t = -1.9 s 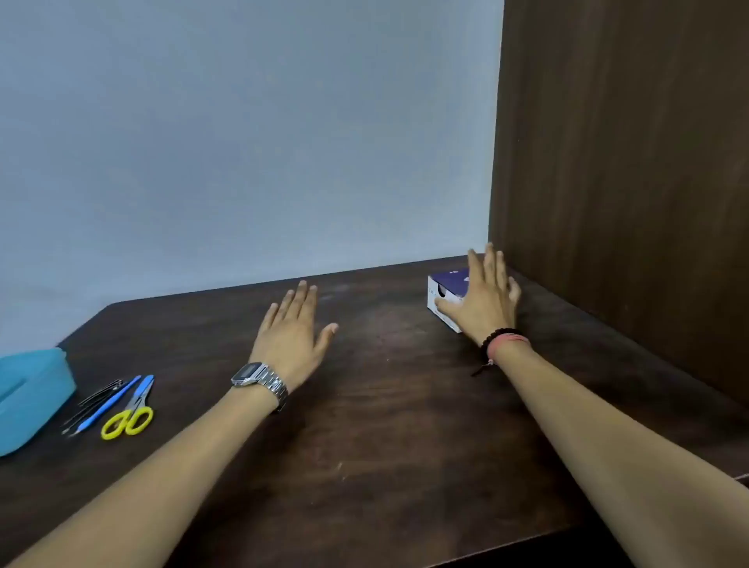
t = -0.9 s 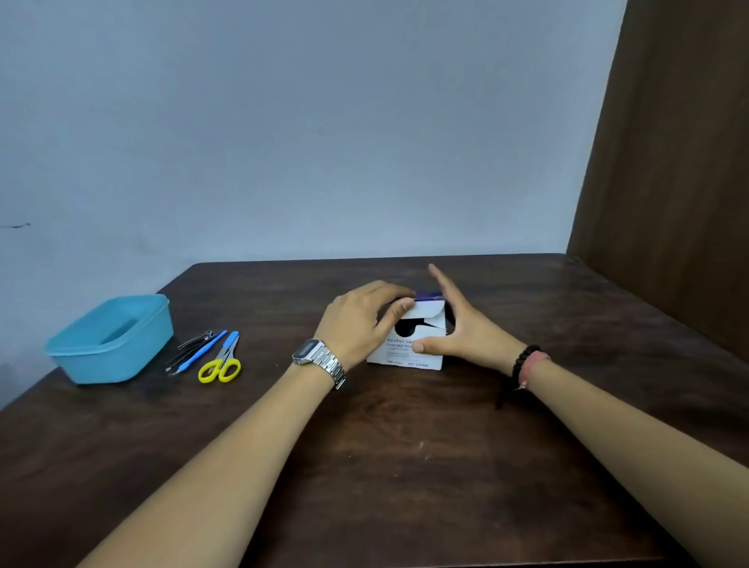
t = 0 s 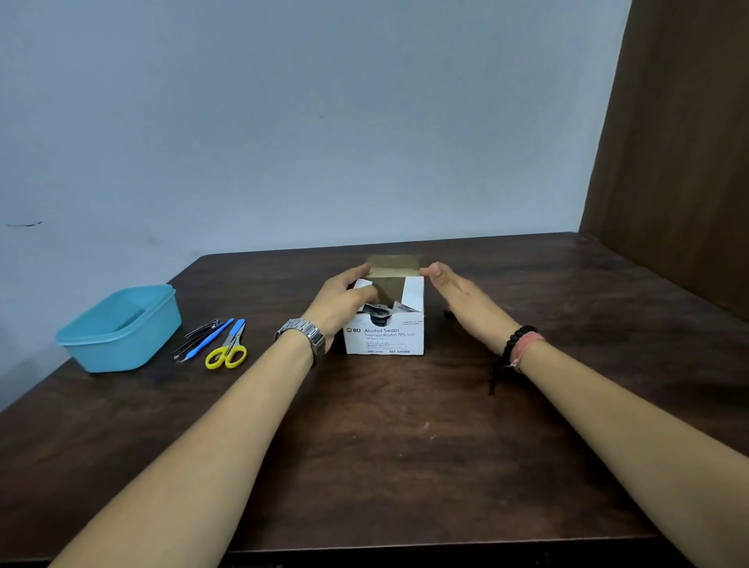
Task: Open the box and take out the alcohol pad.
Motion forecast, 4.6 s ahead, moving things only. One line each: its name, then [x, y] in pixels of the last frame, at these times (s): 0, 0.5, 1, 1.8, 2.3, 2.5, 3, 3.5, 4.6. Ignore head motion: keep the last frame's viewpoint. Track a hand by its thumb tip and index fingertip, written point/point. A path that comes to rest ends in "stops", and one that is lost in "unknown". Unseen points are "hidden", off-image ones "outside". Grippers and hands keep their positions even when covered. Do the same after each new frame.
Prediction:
small printed alcohol pad packet: hidden hidden hidden [388, 279] [311, 236] [302, 277] [325, 321] hidden hidden
left hand: [376, 295]/[373, 268] [357, 276]/[371, 260] [343, 284]/[372, 293] [362, 292]/[387, 286] [305, 245]/[307, 231] [291, 273]/[294, 263] [339, 269]/[343, 274] [380, 295]/[358, 264] [388, 300]/[399, 303]
right hand: [428, 266]/[418, 264] [435, 263]/[430, 287] [439, 278]/[442, 298] [437, 279]/[433, 291] [436, 277]/[435, 287] [436, 278]/[434, 287] [463, 271]/[459, 262] [417, 292]/[430, 265] [434, 265]/[421, 259]

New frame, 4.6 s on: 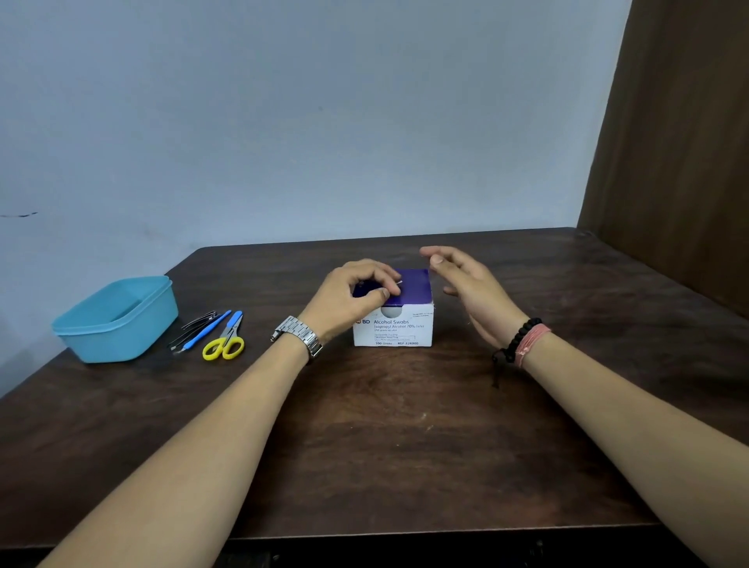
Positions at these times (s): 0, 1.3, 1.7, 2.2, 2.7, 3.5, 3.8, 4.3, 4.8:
white and purple alcohol swab box: [394, 309] [555, 270] stops
small printed alcohol pad packet: hidden hidden [359, 312] [407, 288] [403, 280] [410, 282] [410, 285] [409, 289] [408, 291]
left hand: [386, 292]/[397, 295] [329, 289]/[329, 261] [362, 309]/[356, 280] [400, 293]/[401, 256] [410, 292]/[395, 239] [417, 306]/[417, 248] [415, 308]/[418, 251] [404, 301]/[420, 252] [402, 296]/[399, 246]
right hand: [431, 258]/[419, 252] [476, 256]/[497, 216] [409, 322]/[400, 295] [414, 294]/[414, 292] [415, 297]/[424, 292] [413, 267]/[411, 279] [417, 272]/[412, 280] [424, 279]/[422, 286] [423, 285]/[409, 273]

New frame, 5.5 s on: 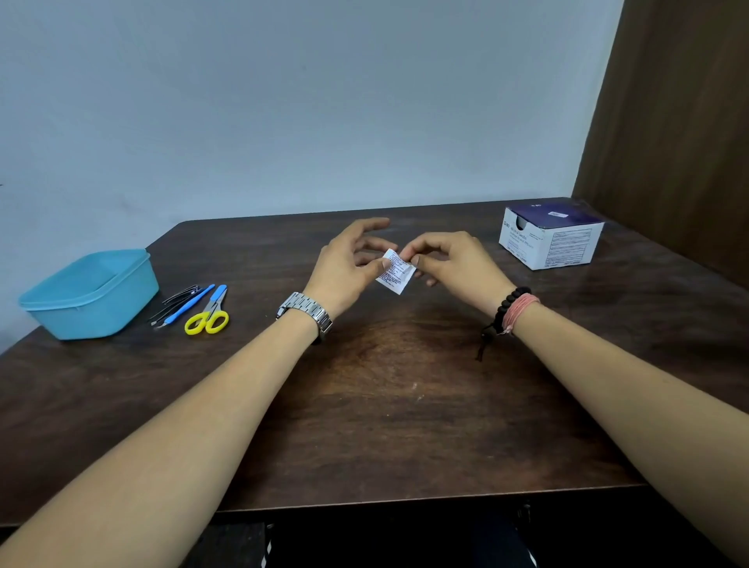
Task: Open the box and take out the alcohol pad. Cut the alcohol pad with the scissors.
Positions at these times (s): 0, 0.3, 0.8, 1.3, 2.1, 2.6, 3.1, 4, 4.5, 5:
small printed alcohol pad packet: [396, 272] [394, 275] [398, 282] [395, 283] [343, 267] [269, 266] [255, 265] stops
small white alcohol pad: hidden hidden hidden [413, 265] [411, 260] [402, 268] [398, 271] [392, 275] stops
left hand: [389, 261]/[388, 223] [390, 263]/[391, 227] [394, 268]/[396, 235] [392, 267]/[398, 248] [331, 252]/[338, 249] [261, 263]/[257, 268] [218, 259]/[220, 258] [216, 290]/[217, 293] [235, 285]/[221, 290] [224, 290]/[223, 289]
right hand: [414, 259]/[403, 262] [408, 267]/[404, 267] [413, 273]/[410, 276] [423, 260]/[418, 267] [419, 261]/[424, 259] [411, 268]/[398, 259] [407, 270]/[392, 260] [399, 274]/[385, 266] stops

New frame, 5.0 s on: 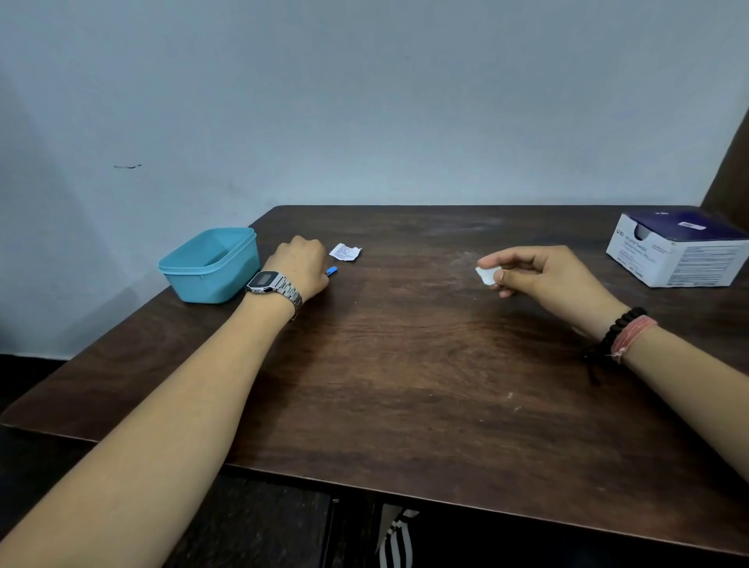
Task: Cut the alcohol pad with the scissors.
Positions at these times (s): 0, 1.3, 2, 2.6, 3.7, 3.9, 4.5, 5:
small white alcohol pad: [488, 275] [484, 268] [478, 278] [493, 264] [478, 280] [481, 288] [471, 287] [473, 284]
yellow-handled scissors: hidden [472, 275] [477, 287] [490, 274] [467, 276] [456, 271] [460, 279] [465, 282]
left hand: [317, 273]/[315, 272] [467, 238]/[471, 236] [466, 248]/[467, 246] [485, 282]/[489, 263] [472, 259]/[464, 269] [461, 252]/[454, 262] [466, 260]/[462, 272] [470, 265]/[465, 277]
right hand: [497, 276]/[482, 265] [491, 269]/[476, 264] [473, 278]/[471, 282] [488, 265]/[487, 270] [478, 281]/[477, 285] [480, 290]/[481, 290] [473, 291]/[478, 286] [476, 282]/[481, 278]

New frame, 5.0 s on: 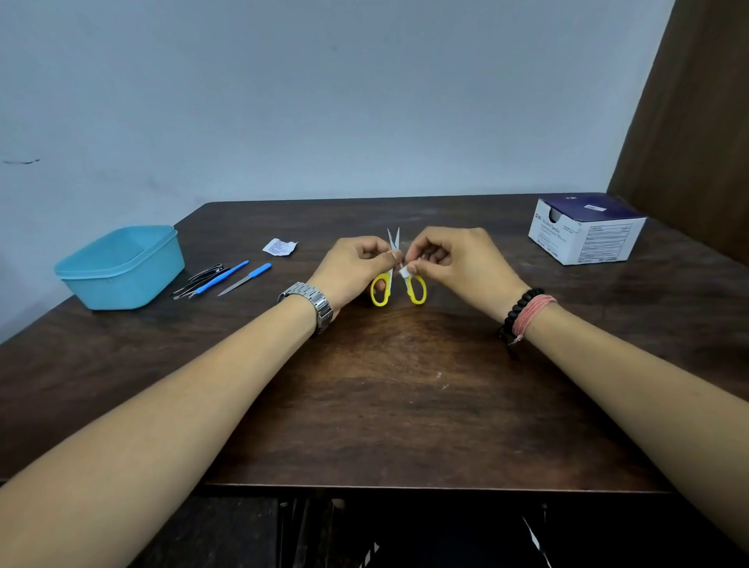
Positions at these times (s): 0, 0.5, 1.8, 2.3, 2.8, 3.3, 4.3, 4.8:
small white alcohol pad: [405, 271] [404, 268] [401, 274] [402, 274] [404, 282] [404, 291] [408, 293] [408, 270]
right hand: [408, 269]/[412, 264] [408, 285]/[409, 279] [404, 279]/[404, 274] [404, 278]/[409, 276] [407, 286]/[411, 283] [407, 295]/[411, 292] [409, 297]/[415, 294] [410, 272]/[418, 271]

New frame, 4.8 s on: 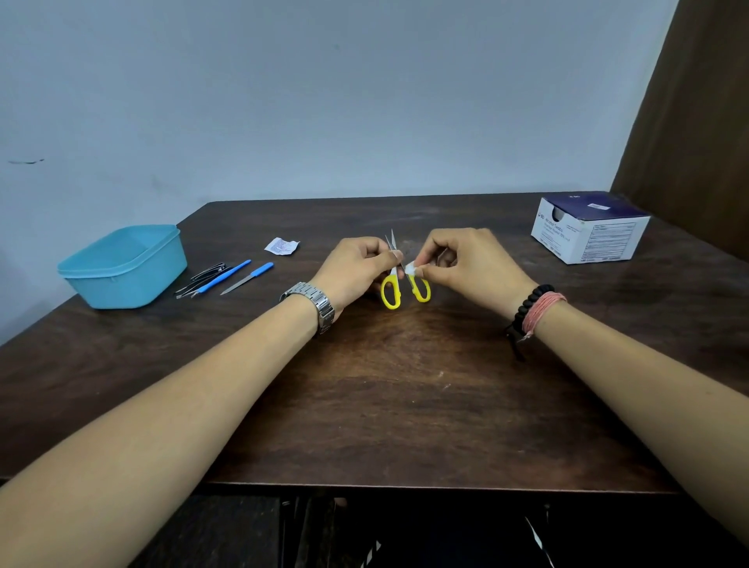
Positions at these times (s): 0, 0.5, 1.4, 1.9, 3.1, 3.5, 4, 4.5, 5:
small white alcohol pad: [410, 269] [416, 279] [407, 268] [395, 272] [396, 282] [411, 265] [412, 261] [408, 269] [418, 256]
yellow-handled scissors: [399, 271] [390, 261] [399, 267] [400, 274] [402, 275] [412, 270] [421, 270] [414, 273] [422, 270]
left hand: [400, 252]/[395, 269] [389, 244]/[387, 260] [403, 249]/[394, 264] [397, 245]/[389, 258] [404, 249]/[402, 259] [408, 263]/[416, 255] [411, 275]/[425, 256] stops
right hand: [412, 271]/[420, 271] [414, 283]/[423, 280] [411, 271]/[417, 270] [401, 281]/[403, 277] [407, 285]/[406, 283] [414, 267]/[421, 266] [416, 263]/[423, 263] [416, 275]/[418, 274] [426, 254]/[430, 255]

